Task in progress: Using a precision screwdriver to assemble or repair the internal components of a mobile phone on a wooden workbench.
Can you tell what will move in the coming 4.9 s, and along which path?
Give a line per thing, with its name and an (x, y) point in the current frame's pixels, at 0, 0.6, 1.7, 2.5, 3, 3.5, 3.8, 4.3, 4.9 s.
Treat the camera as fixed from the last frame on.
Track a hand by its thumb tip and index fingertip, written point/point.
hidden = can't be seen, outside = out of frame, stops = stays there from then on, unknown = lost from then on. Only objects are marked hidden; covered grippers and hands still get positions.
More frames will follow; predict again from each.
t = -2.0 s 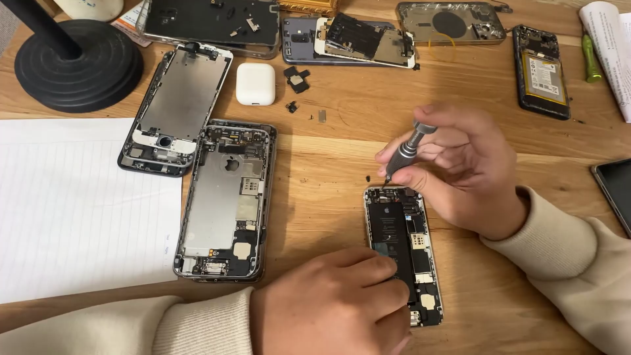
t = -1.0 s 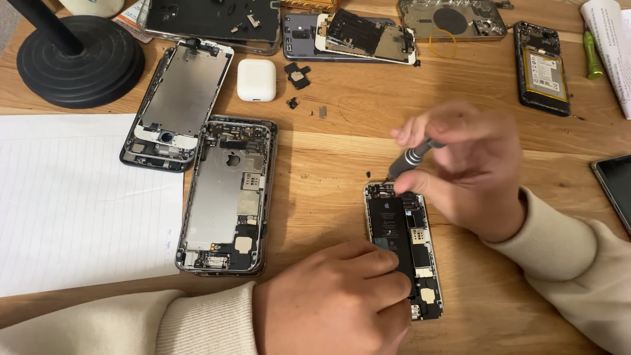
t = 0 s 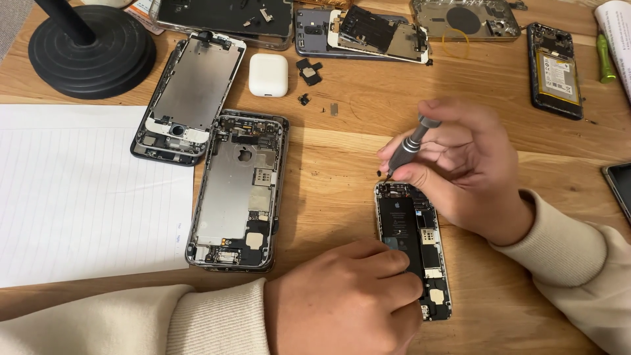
silver precision screwdriver: (408, 148) (410, 157) (410, 154) (430, 128) (456, 175) (448, 137) (425, 143) (404, 153) (408, 164)
left hand: (418, 311)/(381, 323) (419, 319)/(390, 315) (427, 309)/(389, 313) (421, 287)/(398, 281) (424, 242)/(412, 231) (401, 243)/(393, 240) (398, 243)/(393, 233) (421, 352)/(414, 337) (423, 342)/(394, 337)
right hand: (392, 178)/(425, 111) (407, 184)/(436, 129) (396, 175)/(437, 127) (412, 158)/(462, 75) (448, 213)/(486, 124) (438, 160)/(472, 74) (413, 169)/(442, 86) (390, 183)/(420, 118) (392, 203)/(431, 139)

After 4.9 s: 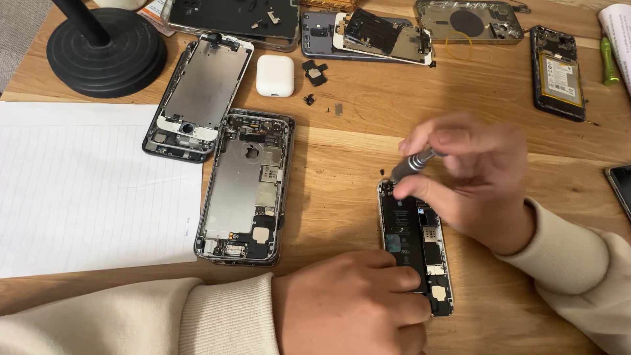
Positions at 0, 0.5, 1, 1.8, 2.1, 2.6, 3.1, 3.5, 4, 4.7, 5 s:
silver precision screwdriver: (412, 164) (408, 157) (415, 154) (421, 170) (419, 167) (420, 169) (418, 165) (418, 148) (451, 167) (437, 154) (435, 155)
left hand: (425, 337)/(397, 333) (433, 328)/(398, 321) (425, 310)/(387, 313) (422, 307)/(387, 312) (425, 306)/(384, 313) (427, 305)/(387, 310) (427, 307)/(387, 311) (427, 306)/(388, 309) (429, 248)/(412, 222) (403, 236)/(395, 229) (399, 236)/(395, 227)
right hand: (396, 202)/(434, 139) (419, 159)/(427, 126) (401, 183)/(431, 117) (432, 175)/(453, 143) (433, 168)/(440, 139) (416, 193)/(449, 143) (431, 166)/(437, 137) (407, 175)/(438, 103) (445, 201)/(483, 103) (422, 182)/(454, 115) (422, 185)/(453, 120)

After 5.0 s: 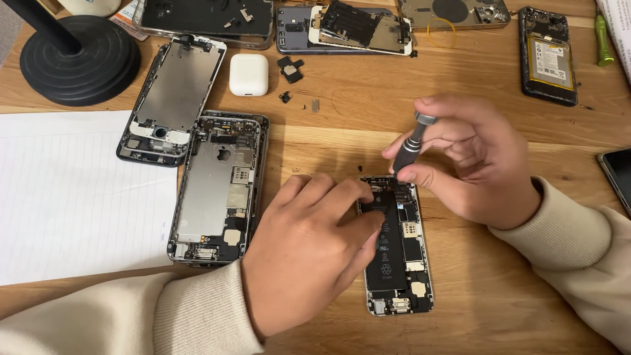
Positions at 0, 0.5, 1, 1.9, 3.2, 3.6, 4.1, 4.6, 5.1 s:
silver precision screwdriver: (410, 148) (418, 163) (438, 139) (392, 143) (452, 194) (443, 204) (443, 222) (445, 216) (443, 215)
left hand: (374, 232)/(370, 223) (411, 320)/(369, 322) (399, 307)/(361, 314) (389, 311)/(367, 310) (386, 299)/(360, 300) (382, 293)/(363, 300) (385, 292)/(363, 300) (388, 288)/(358, 302) (393, 300)/(362, 301)
right hand: (400, 179)/(424, 111) (416, 182)/(447, 136) (428, 165)/(469, 87) (381, 170)/(408, 103) (450, 220)/(485, 160) (441, 235)/(465, 177) (442, 270)/(486, 209) (465, 213)/(478, 196) (446, 255)/(471, 198)

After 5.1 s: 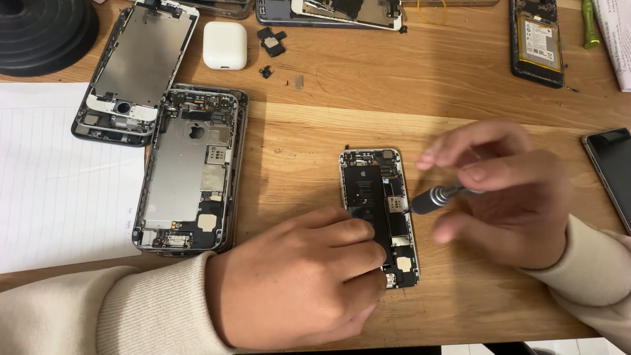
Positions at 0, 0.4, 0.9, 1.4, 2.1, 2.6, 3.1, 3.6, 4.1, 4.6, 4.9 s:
silver precision screwdriver: (437, 197) (441, 200) (435, 194) (434, 194) (446, 166) (446, 188) (428, 225) (427, 231) (429, 241) (437, 239) (437, 237)
left hand: (384, 287)/(351, 290) (382, 289)/(350, 289) (383, 290)/(353, 288) (375, 233)/(380, 195) (402, 250)/(392, 202) (380, 221)/(369, 212) (374, 218)/(368, 206) (368, 239)/(378, 213) (366, 238)/(378, 213) (369, 239)/(384, 211) (369, 238)/(385, 210)
right hand: (439, 240)/(467, 178) (436, 235)/(481, 183) (454, 195)/(460, 170) (423, 237)/(451, 170) (432, 205)/(482, 107) (433, 220)/(479, 152) (426, 252)/(449, 200) (423, 259)/(448, 220) (459, 261)/(465, 230) (440, 259)/(474, 224) (439, 264)/(482, 224)

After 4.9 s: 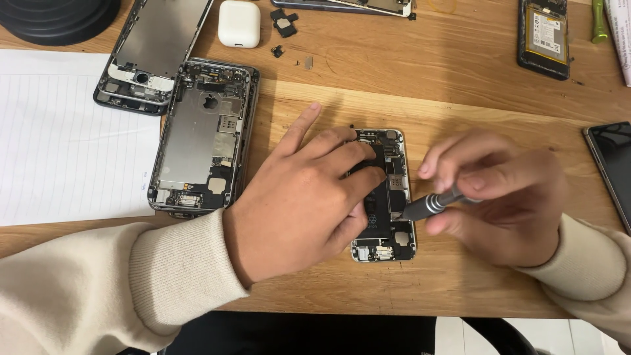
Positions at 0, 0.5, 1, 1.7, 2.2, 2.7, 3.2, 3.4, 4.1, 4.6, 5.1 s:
silver precision screwdriver: (431, 204) (424, 202) (434, 162) (435, 163) (436, 188) (433, 189) (443, 202) (443, 198) (440, 198) (437, 194) (440, 168)
left hand: (367, 207)/(383, 183) (370, 210)/(384, 185) (374, 206)/(390, 188) (376, 193)/(370, 183) (365, 184)/(360, 181) (365, 199)/(381, 174) (361, 199)/(379, 166) (362, 199)/(380, 165) (360, 198)/(376, 161) (360, 198)/(378, 162) (371, 201)/(388, 179)
right hand: (432, 232)/(473, 188) (446, 196)/(448, 179) (430, 184)/(466, 113) (428, 179)/(467, 120) (436, 211)/(461, 158) (433, 213)/(458, 160) (454, 204)/(475, 182) (448, 241)/(484, 179) (439, 229)/(480, 181) (457, 191)/(461, 171) (434, 200)/(470, 121)

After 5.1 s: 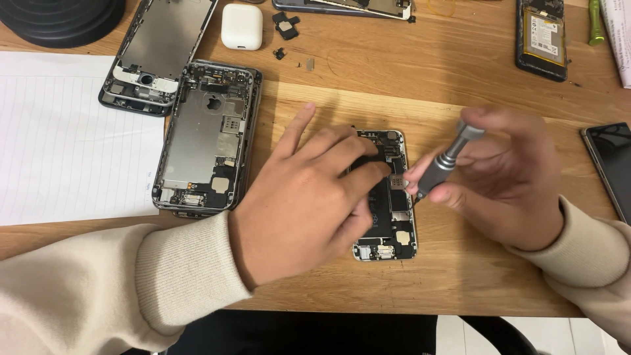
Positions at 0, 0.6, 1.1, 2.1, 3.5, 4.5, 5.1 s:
silver precision screwdriver: (441, 168) (450, 158) (424, 209) (430, 219) (419, 213) (440, 147) (441, 193)
left hand: (372, 201)/(389, 179) (392, 209)/(391, 197) (367, 186)/(364, 181) (375, 206)/(389, 172) (363, 211)/(378, 163) (387, 207)/(381, 198) (364, 185)/(362, 178)
right hand: (435, 199)/(470, 121) (432, 189)/(502, 108) (418, 244)/(445, 185) (451, 231)/(462, 208) (424, 259)/(438, 191) (426, 179)/(484, 86) (437, 226)/(467, 159)

